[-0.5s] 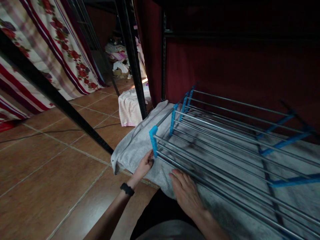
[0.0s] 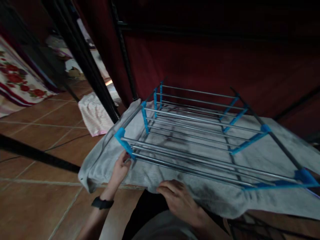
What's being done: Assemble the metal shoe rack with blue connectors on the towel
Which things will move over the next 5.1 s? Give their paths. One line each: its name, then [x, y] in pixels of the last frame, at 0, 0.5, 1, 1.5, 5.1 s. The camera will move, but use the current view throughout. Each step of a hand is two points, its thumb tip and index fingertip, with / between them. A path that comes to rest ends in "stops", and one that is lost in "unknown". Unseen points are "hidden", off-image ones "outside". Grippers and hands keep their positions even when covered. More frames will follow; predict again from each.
metal shoe rack with blue connectors: [193, 137] [197, 137] [194, 136] [192, 134] [191, 121]
left hand: [132, 162]/[132, 150] [134, 150]/[133, 146] [133, 149]/[132, 147] [133, 148]/[132, 143] [144, 130]/[144, 126]
right hand: [167, 194]/[157, 193] [153, 160]/[147, 150] [135, 150]/[136, 148] [133, 149]/[134, 149] [264, 124]/[260, 123]

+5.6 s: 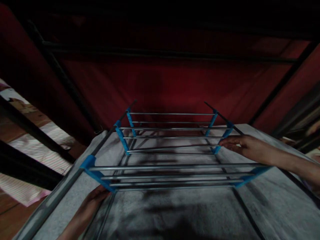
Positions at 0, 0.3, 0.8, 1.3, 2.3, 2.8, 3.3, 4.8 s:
metal shoe rack with blue connectors: [173, 159] [173, 158] [171, 155] [168, 153] [167, 153] [165, 152] [168, 153] [169, 153]
left hand: [112, 189]/[113, 184] [108, 179]/[109, 177] [123, 154]/[122, 144] [127, 151]/[128, 144] [127, 150]/[130, 144] [127, 147]/[129, 144] stops
right hand: [223, 145]/[218, 146] [185, 147]/[181, 148] [152, 153]/[145, 150] [143, 151]/[141, 151] [130, 152]/[128, 151] unknown

